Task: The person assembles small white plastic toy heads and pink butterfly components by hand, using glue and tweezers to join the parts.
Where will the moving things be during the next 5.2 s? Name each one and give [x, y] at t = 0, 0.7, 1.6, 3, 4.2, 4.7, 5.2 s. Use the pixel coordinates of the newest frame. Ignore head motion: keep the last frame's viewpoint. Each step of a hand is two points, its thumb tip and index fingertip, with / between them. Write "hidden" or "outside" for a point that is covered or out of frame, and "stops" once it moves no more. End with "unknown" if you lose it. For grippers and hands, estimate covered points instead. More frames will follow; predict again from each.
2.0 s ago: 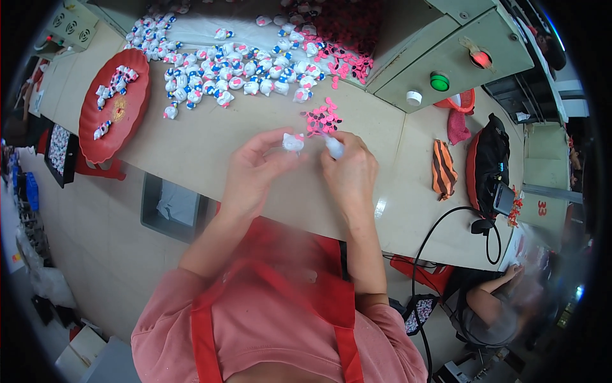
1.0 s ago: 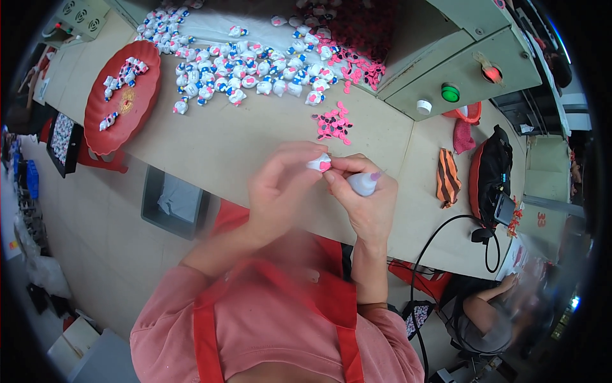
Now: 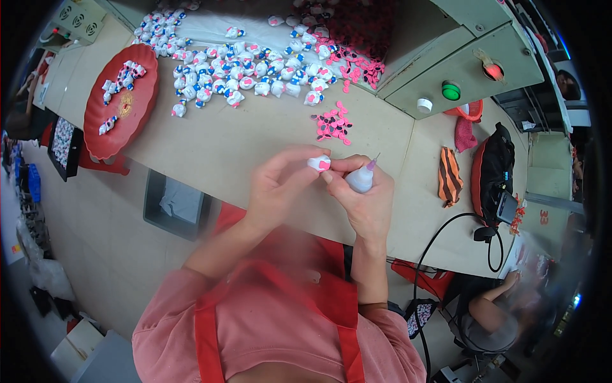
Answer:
translucent glue bottle: [361, 178] [374, 180] [353, 170] [385, 206] [372, 216] [375, 216] [377, 217]
white cat toy figure: [319, 164] [321, 161] [314, 157] [145, 77] stops
left hand: [311, 172]/[319, 152] [307, 153]/[325, 143] [305, 157]/[318, 141] [320, 165]/[323, 134] [317, 172]/[317, 138] stops
right hand: [327, 173]/[332, 167] [344, 168]/[344, 160] [319, 163]/[322, 157] [375, 200]/[393, 181] [357, 207]/[373, 197] stops

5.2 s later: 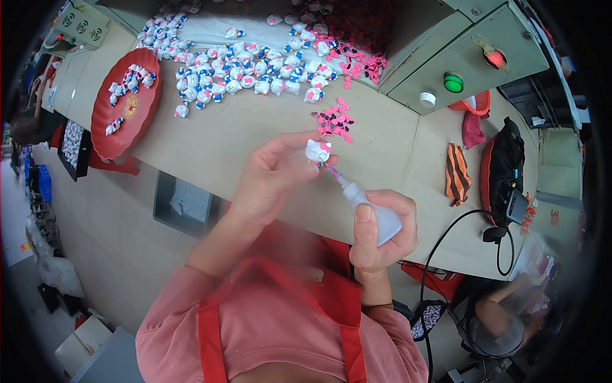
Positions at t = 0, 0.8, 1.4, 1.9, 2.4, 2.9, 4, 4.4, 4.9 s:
translucent glue bottle: [376, 215] [369, 183] [370, 141] [367, 177] [358, 174] [363, 179] [362, 173] [345, 161] [337, 164]
white cat toy figure: [318, 152] [304, 143] [307, 148] [319, 156] [312, 152] [317, 156] [316, 161] [300, 151] [145, 107]
pink and black butterfly piece: hidden hidden hidden [326, 165] [316, 160] [324, 164] [317, 170] [302, 159] hidden
left hand: [313, 167]/[318, 133] [303, 160]/[305, 131] [305, 162]/[307, 134] [319, 169]/[321, 141] [308, 165]/[311, 142] [312, 166]/[312, 147] [305, 163]/[314, 142] [288, 152]/[297, 135] [226, 78]/[236, 58]
right hand: [360, 206]/[373, 198] [360, 179]/[370, 165] [361, 143]/[369, 139] [334, 167]/[337, 163] [324, 164]/[331, 157] [328, 169]/[337, 164] [324, 168]/[329, 160] [310, 155]/[313, 152] [314, 165]/[325, 145]

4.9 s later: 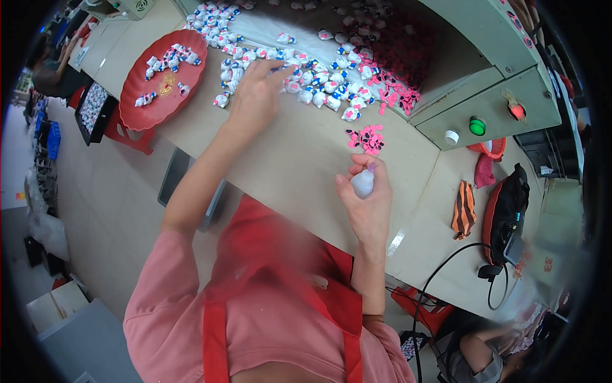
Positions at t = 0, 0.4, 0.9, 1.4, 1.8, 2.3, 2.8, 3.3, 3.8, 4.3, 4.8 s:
translucent glue bottle: [362, 182] [382, 178] [398, 220] [386, 227] [381, 229] [387, 229] [389, 231] [372, 171] [380, 195] [380, 194] [385, 201]
white cat toy figure: hidden [323, 118] [334, 147] [351, 159] [347, 160] [350, 163] [350, 161] [317, 143] [351, 175] [349, 174] [355, 178]
pink and black butterfly piece: [360, 165] [360, 165] [360, 165] [360, 165] [360, 165] [360, 165] [360, 165] [360, 163] [348, 187] [344, 185] hidden
left hand: [274, 80]/[288, 64] [299, 113]/[315, 99] [335, 160]/[341, 134] [340, 179]/[344, 146] [335, 178]/[342, 148] [338, 179]/[347, 149] [336, 176]/[344, 149] [316, 162]/[321, 138] [336, 185]/[349, 165] [339, 191]/[351, 169] [341, 188]/[351, 172]
right hand: [342, 179]/[355, 162] [370, 185]/[389, 164] [392, 216]/[410, 201] [370, 217]/[387, 210] [367, 216]/[383, 209] [375, 217]/[387, 211] [376, 217]/[388, 210] [368, 173]/[376, 166] [354, 193]/[364, 189] [353, 189]/[363, 187] [356, 193]/[362, 183]

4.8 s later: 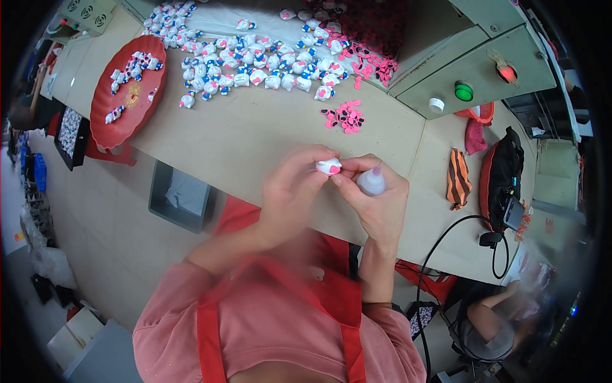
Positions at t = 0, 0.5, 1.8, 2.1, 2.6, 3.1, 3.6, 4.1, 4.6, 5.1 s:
translucent glue bottle: [371, 181] [375, 192] [383, 220] [377, 212] [372, 213] [381, 213] [379, 211] [356, 126] [358, 129] [382, 159]
white cat toy figure: [329, 167] [324, 176] [110, 107] stops
white cat toy figure: hidden hidden [326, 147] [321, 144] [319, 145] [324, 149] [320, 146] [288, 135] [282, 133] [307, 145]
left hand: [320, 174]/[329, 156] [325, 180]/[334, 165] [325, 166]/[320, 124] [324, 165]/[318, 126] [316, 166]/[315, 129] [321, 169]/[320, 132] [316, 166]/[317, 130] [287, 151]/[283, 122] [283, 149]/[278, 121] [303, 159]/[302, 131]
right hand: [338, 177]/[343, 165] [341, 183]/[348, 174] [369, 215]/[390, 197] [357, 205]/[374, 190] [357, 201]/[368, 187] [364, 204]/[376, 192] [362, 202]/[373, 188] [343, 126]/[353, 119] [343, 126]/[353, 122] [362, 147]/[359, 145]

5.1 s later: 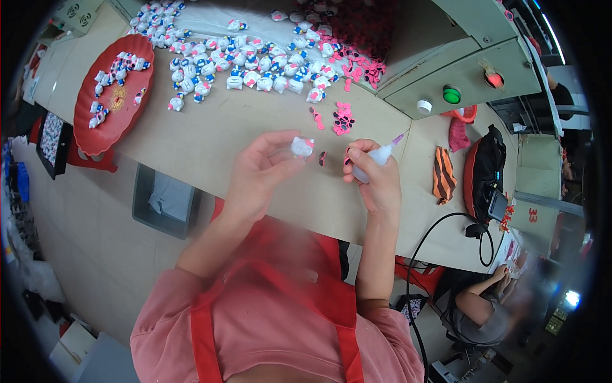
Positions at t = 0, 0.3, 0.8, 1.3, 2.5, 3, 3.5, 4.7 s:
translucent glue bottle: [374, 160] [378, 168] [356, 187] [359, 181] [365, 185] [360, 174] [353, 171] [386, 178]
white cat toy figure: [302, 147] [305, 151] [313, 158] [321, 174] [323, 170] [320, 163] [308, 158] [104, 99]
pink and black butterfly piece: [347, 161] [335, 165] [318, 175] [322, 181] hidden hidden hidden hidden
left hand: [299, 162]/[297, 134] [304, 167]/[304, 137] [306, 170]/[310, 140] [312, 183]/[323, 163] [312, 177]/[319, 156] [308, 169]/[316, 148] [301, 164]/[305, 142] [299, 118]/[318, 115]
right hand: [354, 149]/[351, 147] [347, 160]/[343, 153] [324, 183]/[331, 161] [330, 181]/[343, 167] [329, 180]/[334, 169] [325, 170]/[328, 165] [318, 164]/[321, 162] [371, 180]/[381, 159]

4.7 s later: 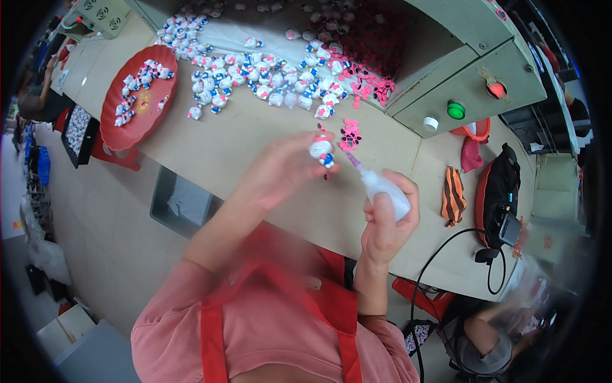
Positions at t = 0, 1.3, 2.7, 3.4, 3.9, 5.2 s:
translucent glue bottle: [384, 193] [377, 225] [315, 177] [380, 207] [375, 207] [350, 182]
white cat toy figure: [321, 151] [325, 162] [263, 143] [341, 183] [337, 183] hidden
pink and black butterfly piece: [326, 176] hidden hidden [340, 192] hidden hidden
left hand: [302, 132]/[322, 130] [318, 178]/[322, 147] [259, 153]/[264, 132] [333, 194]/[340, 166] [330, 190]/[340, 172] [219, 99]/[219, 85]
right hand: [369, 195]/[381, 175] [362, 216]/[374, 207] [323, 181]/[327, 178] [350, 196]/[355, 191] [345, 193]/[350, 185] [323, 178]/[330, 167]

